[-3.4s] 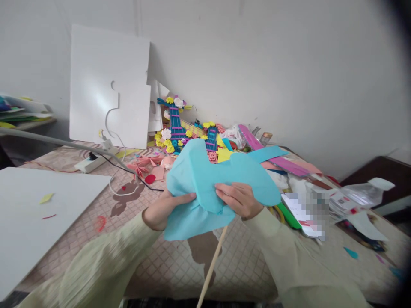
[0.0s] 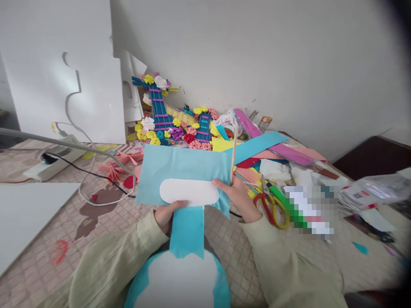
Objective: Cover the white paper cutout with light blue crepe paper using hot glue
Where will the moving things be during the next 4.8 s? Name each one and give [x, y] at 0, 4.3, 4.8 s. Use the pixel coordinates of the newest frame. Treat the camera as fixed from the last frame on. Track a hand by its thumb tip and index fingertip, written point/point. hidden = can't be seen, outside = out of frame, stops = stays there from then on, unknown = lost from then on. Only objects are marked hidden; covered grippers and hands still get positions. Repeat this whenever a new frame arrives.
thin wooden stick: [234, 156] [281, 202] [273, 207]
right hand: [213, 182]/[216, 182] [290, 218]/[280, 206] [275, 217]/[275, 207]

